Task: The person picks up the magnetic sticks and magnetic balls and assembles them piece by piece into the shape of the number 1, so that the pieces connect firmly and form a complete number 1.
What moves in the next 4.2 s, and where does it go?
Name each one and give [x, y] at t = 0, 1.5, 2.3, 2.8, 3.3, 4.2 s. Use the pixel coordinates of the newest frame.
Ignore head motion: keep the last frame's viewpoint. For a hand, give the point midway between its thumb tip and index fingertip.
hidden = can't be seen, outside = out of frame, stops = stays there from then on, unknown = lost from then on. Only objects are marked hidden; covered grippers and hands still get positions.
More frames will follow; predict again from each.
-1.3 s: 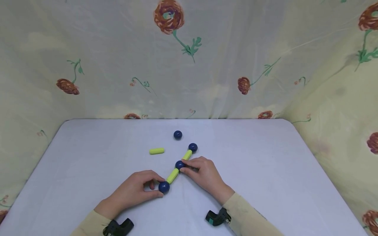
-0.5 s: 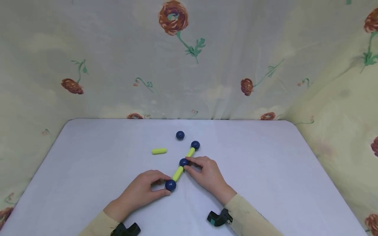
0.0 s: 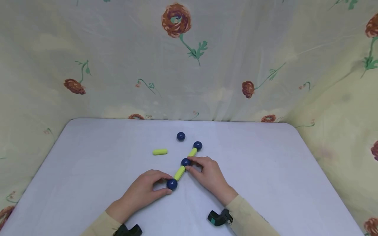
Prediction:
chain of blue balls and yellow-green sticks: [185, 163] [191, 153] stops
yellow-green magnetic stick: [160, 152] [160, 152] [161, 152] [160, 153] [158, 154] [159, 166]
left hand: [178, 180] [162, 147] [165, 149] [165, 152] [163, 152] [166, 165]
right hand: [191, 160] [196, 151] stops

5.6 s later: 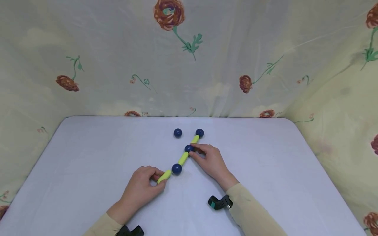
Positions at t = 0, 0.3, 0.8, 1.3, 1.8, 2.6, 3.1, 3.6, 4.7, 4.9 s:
left hand: [170, 175] [171, 176] [173, 176] [172, 175] [172, 175] [172, 175] [172, 175] [171, 171] [183, 134] [181, 134]
right hand: [194, 147] [194, 147] [194, 147] [193, 147] [195, 147] [180, 164] stops

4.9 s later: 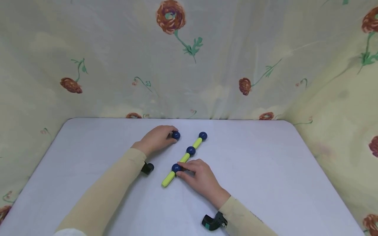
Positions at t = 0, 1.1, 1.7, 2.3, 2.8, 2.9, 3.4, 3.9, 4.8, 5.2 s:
dark blue magnetic ball: [176, 136] [151, 154] [146, 168] [143, 177] [145, 179] [146, 180] [149, 187] [156, 191] stops
left hand: [181, 136] [162, 152] [157, 164] [154, 173] [155, 176] [155, 178] [158, 184] [165, 188] [168, 186] [169, 188]

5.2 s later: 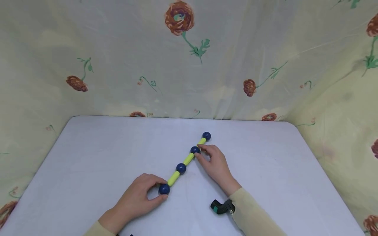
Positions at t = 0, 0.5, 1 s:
chain of blue balls and yellow-green sticks: [195, 151] [185, 158] [179, 163]
yellow-green magnetic stick: [174, 178] [178, 195] [179, 204]
dark blue magnetic ball: [164, 189] [174, 211] [179, 221]
left hand: [173, 187] [181, 207] [184, 216]
right hand: [199, 149] [191, 154] [185, 158]

